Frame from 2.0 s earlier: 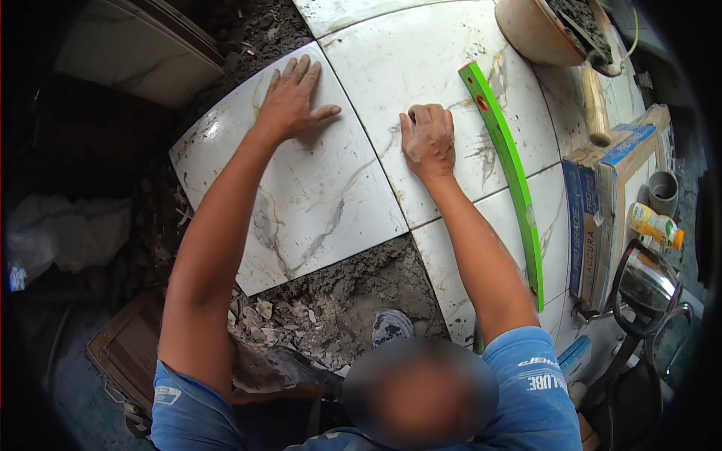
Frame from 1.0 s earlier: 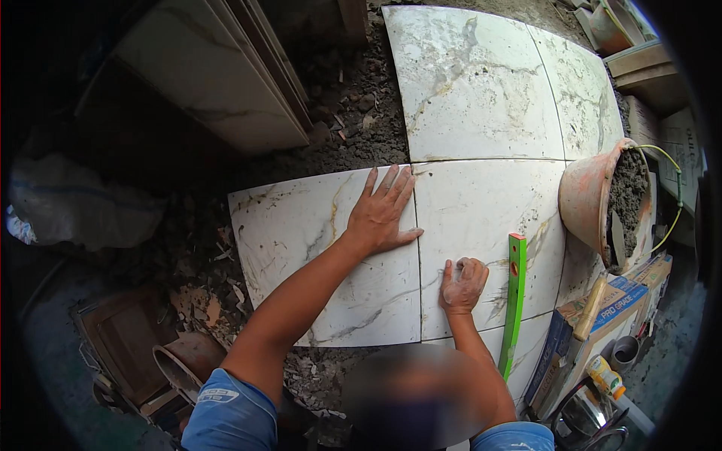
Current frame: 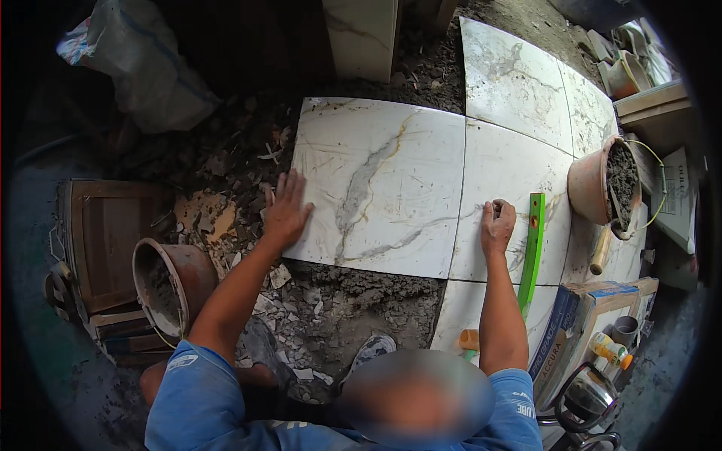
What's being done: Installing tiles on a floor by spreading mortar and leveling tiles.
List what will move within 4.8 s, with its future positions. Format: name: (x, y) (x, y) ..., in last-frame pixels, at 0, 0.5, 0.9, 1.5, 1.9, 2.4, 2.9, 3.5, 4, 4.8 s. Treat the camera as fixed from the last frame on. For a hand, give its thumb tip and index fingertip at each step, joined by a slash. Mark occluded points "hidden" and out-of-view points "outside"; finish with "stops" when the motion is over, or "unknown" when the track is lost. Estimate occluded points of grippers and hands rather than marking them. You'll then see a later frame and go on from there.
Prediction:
green spirit level: (532, 257) (532, 283) (455, 165) (408, 124) (409, 116) stops
left hand: (304, 207)/(294, 179) (200, 233)/(201, 211) (191, 294)/(189, 269) (183, 325)/(176, 301) (177, 343)/(169, 318) (176, 339)/(169, 314) (175, 334)/(169, 309) (182, 327)/(178, 303) (209, 310)/(210, 285) (342, 133)/(347, 110)
right hand: (490, 204)/(498, 204) (521, 298)/(530, 293) (469, 184)/(478, 170) (421, 134)/(419, 116) (428, 125)/(420, 113) (426, 120)/(417, 110) (420, 121)/(413, 99) (507, 182)/(528, 176) unknown

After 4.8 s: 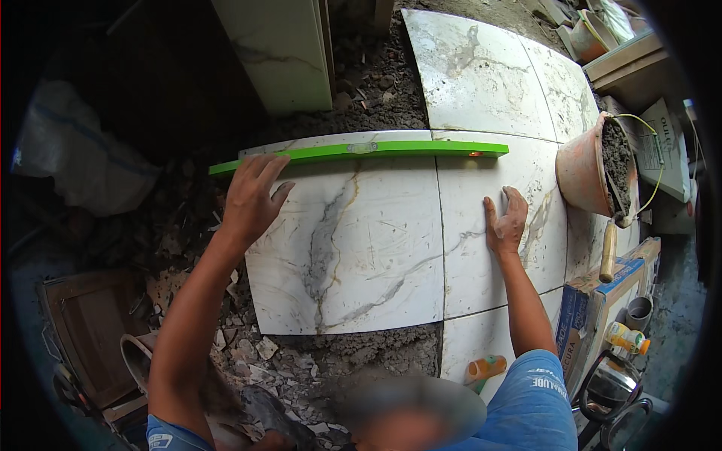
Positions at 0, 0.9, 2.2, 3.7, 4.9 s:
green spirit level: (361, 149) (367, 180) (426, 96) (425, 117) (422, 124)
left hand: (287, 189)/(286, 161) (301, 264)/(291, 251) (379, 177)/(365, 162) (327, 219)/(319, 212) (368, 241)/(357, 229)

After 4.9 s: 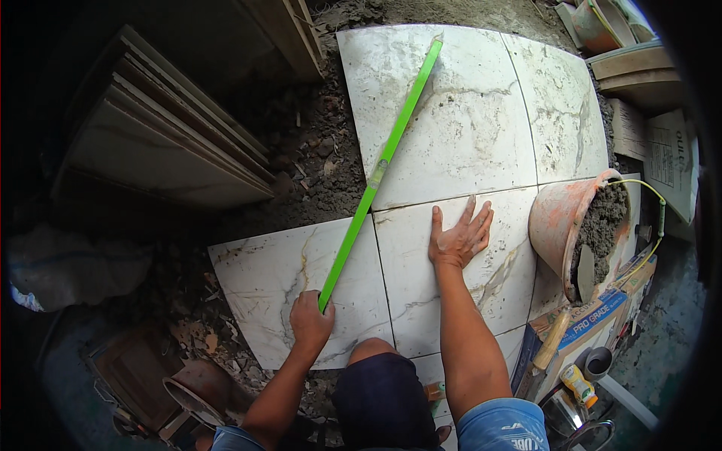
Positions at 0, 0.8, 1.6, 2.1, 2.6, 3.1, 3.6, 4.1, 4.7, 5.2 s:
green spirit level: (379, 171) (379, 163) (248, 280) (227, 284) (227, 296) (388, 325) (289, 285) (309, 294) (470, 288) (479, 340)
left hand: (329, 303)/(319, 296) (335, 277)/(325, 271) (265, 377)/(259, 375) (259, 380)/(252, 379) (255, 380)/(247, 377) (342, 386)/(326, 370) (292, 342)/(272, 328) (288, 345)/(269, 330) (273, 352)/(268, 341) (223, 382)/(219, 381)

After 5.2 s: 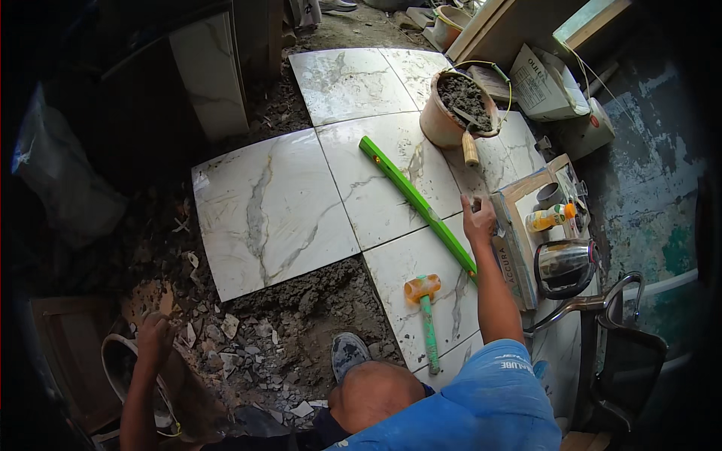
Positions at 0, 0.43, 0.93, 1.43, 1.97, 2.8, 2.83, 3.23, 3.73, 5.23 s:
orange mallet with green handle: (426, 312) (426, 312) (426, 312) (426, 312) (426, 312) (426, 306) (425, 305) (393, 268) (378, 266) (391, 251)
left hand: (173, 331)/(169, 327) (155, 356)/(151, 347) (184, 330)/(179, 313) (244, 293)/(241, 259) (247, 298)/(246, 254) (245, 298)/(247, 253) (245, 299)/(247, 254) (242, 301)/(245, 254) (243, 301)/(246, 254) (227, 280)/(226, 249)
right hand: (462, 198)/(474, 199) (460, 155)/(462, 154) (468, 145)/(469, 148) (356, 249)/(357, 250) (355, 254)/(355, 255) (413, 317)/(428, 313) (412, 315)/(426, 311) (383, 283)/(391, 278) (371, 280)/(382, 270) (387, 269)/(391, 264)

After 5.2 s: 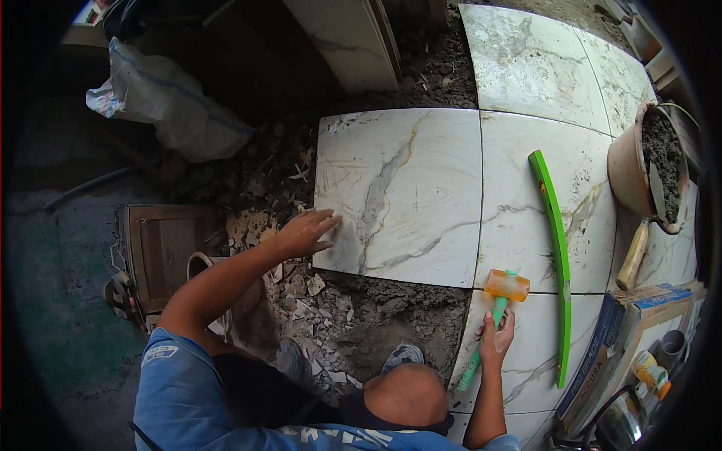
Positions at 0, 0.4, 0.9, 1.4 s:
orange mallet with green handle: (499, 310) (523, 316) (494, 326) (325, 344)
left hand: (328, 246)/(338, 216) (301, 137)/(298, 135) (327, 126)/(327, 125) (333, 122)/(330, 120)
right hand: (490, 313)/(499, 306) (519, 325)/(537, 320) (484, 330)/(494, 330) (337, 326)/(328, 330)

